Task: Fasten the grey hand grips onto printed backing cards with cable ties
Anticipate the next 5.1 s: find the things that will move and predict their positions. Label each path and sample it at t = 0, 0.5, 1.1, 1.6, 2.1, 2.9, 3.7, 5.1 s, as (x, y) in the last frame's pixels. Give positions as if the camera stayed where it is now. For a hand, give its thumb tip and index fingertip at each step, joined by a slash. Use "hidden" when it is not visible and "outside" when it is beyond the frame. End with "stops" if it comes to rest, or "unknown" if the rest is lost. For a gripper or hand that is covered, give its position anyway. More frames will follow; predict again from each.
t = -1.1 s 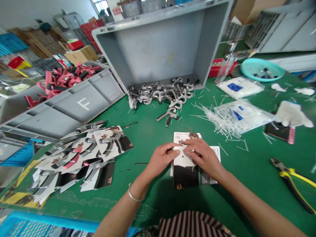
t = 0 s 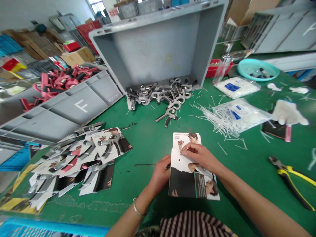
printed backing card: (192, 176) (191, 183) (177, 165) (179, 159) (171, 162) stops
grey hand grip: (168, 115) (168, 115) (168, 115) (167, 114) (179, 152) (181, 160) (181, 158) (177, 156)
white cable tie: (181, 151) (178, 164) (165, 161) (179, 176) (173, 174) hidden hidden (175, 171)
left hand: (177, 164)/(181, 163) (179, 170)/(173, 155) (166, 157)/(166, 156) (168, 173)/(166, 163) (170, 154)/(172, 148) (182, 157)/(183, 158) (181, 156)/(183, 157) (172, 172)/(169, 170)
right hand: (183, 153)/(183, 155) (180, 170)/(179, 165) (185, 141)/(182, 142) (162, 116)/(159, 117) (193, 161)/(195, 158) (184, 160)/(184, 163) (183, 164)/(184, 167) (179, 175)/(180, 175)

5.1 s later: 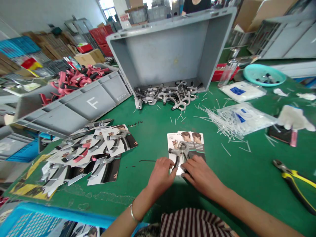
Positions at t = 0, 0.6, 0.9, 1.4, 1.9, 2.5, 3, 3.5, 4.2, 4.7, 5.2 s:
grey hand grip: (181, 153) (179, 152) (179, 152) (179, 152) (179, 152) (180, 151) (172, 149) (177, 145) (182, 152) stops
yellow-handled cutting pliers: (292, 178) (292, 178) (292, 178) (292, 178) (292, 178) (292, 178) (292, 178) (261, 166) (199, 157) (199, 152) (197, 153)
white cable tie: (179, 167) (176, 161) (176, 162) (177, 162) (175, 164) (175, 164) (161, 156) hidden hidden hidden hidden
left hand: (176, 168)/(173, 166) (175, 164)/(177, 163) (174, 163)/(174, 163) (174, 163)/(174, 163) (175, 165)/(176, 167) (176, 172)/(174, 161) (160, 154)/(158, 152) (174, 155)/(172, 153) (178, 160)/(177, 155) (175, 154)/(174, 152) (176, 154)/(175, 154)
right hand: (183, 171)/(184, 171) (179, 163)/(177, 161) (181, 164)/(181, 166) (182, 164)/(183, 166) (178, 167)/(179, 166) (178, 167)/(177, 169) (245, 169)/(250, 159) (256, 175)/(241, 170) (207, 162)/(194, 146) (212, 155)/(194, 142) (205, 156)/(193, 147)

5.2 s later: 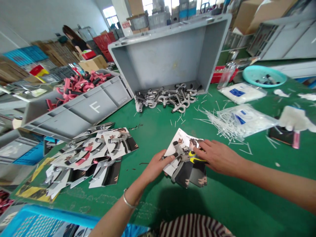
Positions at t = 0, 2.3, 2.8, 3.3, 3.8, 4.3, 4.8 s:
printed backing card: (180, 157) (131, 122) stops
printed backing card: (198, 171) (198, 171) (198, 171) (201, 153) (187, 153) (188, 159) (179, 161)
grey hand grip: (180, 155) hidden (130, 120) stops
yellow-handled cutting pliers: (196, 156) (249, 183) stops
white cable tie: hidden hidden (214, 116) (202, 135) (189, 159) (198, 149) (201, 145)
right hand: (204, 159)/(193, 149) (231, 151)/(228, 143) (216, 118)/(215, 121) (202, 135)/(202, 138) (194, 158)/(192, 157) (191, 152)/(191, 154) (191, 150)/(191, 151)

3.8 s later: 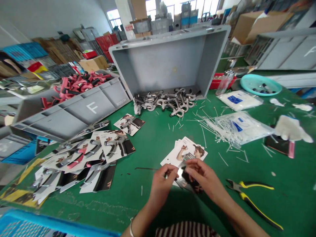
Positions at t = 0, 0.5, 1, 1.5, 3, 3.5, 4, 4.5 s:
printed backing card: (183, 163) (184, 167) (175, 169) (171, 162) (166, 160) (164, 163) (162, 167) (168, 162)
white cable tie: (186, 167) (195, 155) (198, 152) (187, 154) hidden hidden hidden (174, 159)
left hand: (177, 169)/(178, 173) (169, 159)/(169, 158) (174, 165)/(174, 158) (169, 158)/(169, 154) (171, 161)/(170, 163) unknown
right hand: (190, 165)/(189, 164) (188, 158)/(188, 160) (188, 156)/(187, 157) (179, 158)/(178, 158) unknown

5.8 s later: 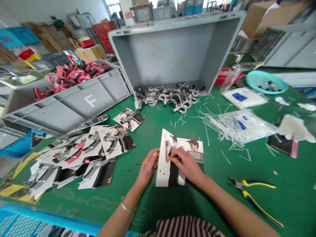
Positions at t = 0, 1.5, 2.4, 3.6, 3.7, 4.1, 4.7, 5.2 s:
printed backing card: (169, 159) (187, 159) (191, 170) (200, 174) (196, 177) (187, 177) (192, 179) (184, 156)
white cable tie: hidden (209, 133) (192, 149) (182, 147) (180, 149) (178, 152) (177, 162) (166, 156)
left hand: (157, 153)/(162, 150) (163, 151)/(163, 146) (177, 152)/(177, 147) (170, 167)/(174, 167) (170, 162)/(173, 162) (174, 162)/(177, 161) (168, 154)/(172, 154) (165, 153)/(162, 149)
right hand: (171, 158)/(171, 160) (209, 127)/(209, 131) (190, 151)/(188, 148) (183, 150)/(184, 151) (181, 150)/(182, 151) (181, 154)/(178, 154) (178, 163)/(178, 162) (200, 138)/(194, 136)

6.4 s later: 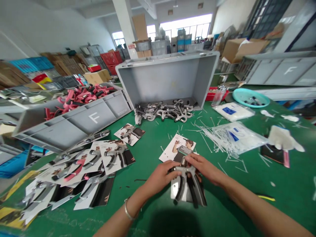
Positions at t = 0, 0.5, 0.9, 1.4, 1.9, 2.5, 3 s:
printed backing card: (177, 151) (180, 154) (182, 165) (182, 170) stops
grey hand grip: (186, 176) (190, 148) (184, 155) (182, 168) stops
left hand: (181, 173)/(183, 167) (166, 158)/(163, 156) (171, 181)/(168, 183) (168, 166)/(172, 164) (182, 158)/(184, 158) (182, 164)/(183, 165) (182, 165)/(183, 165)
right hand: (187, 158)/(186, 164) (191, 147)/(192, 152) (186, 156)/(187, 161) (189, 174)/(191, 166) (184, 173)/(182, 173) (184, 170)/(183, 173) (183, 170)/(183, 173)

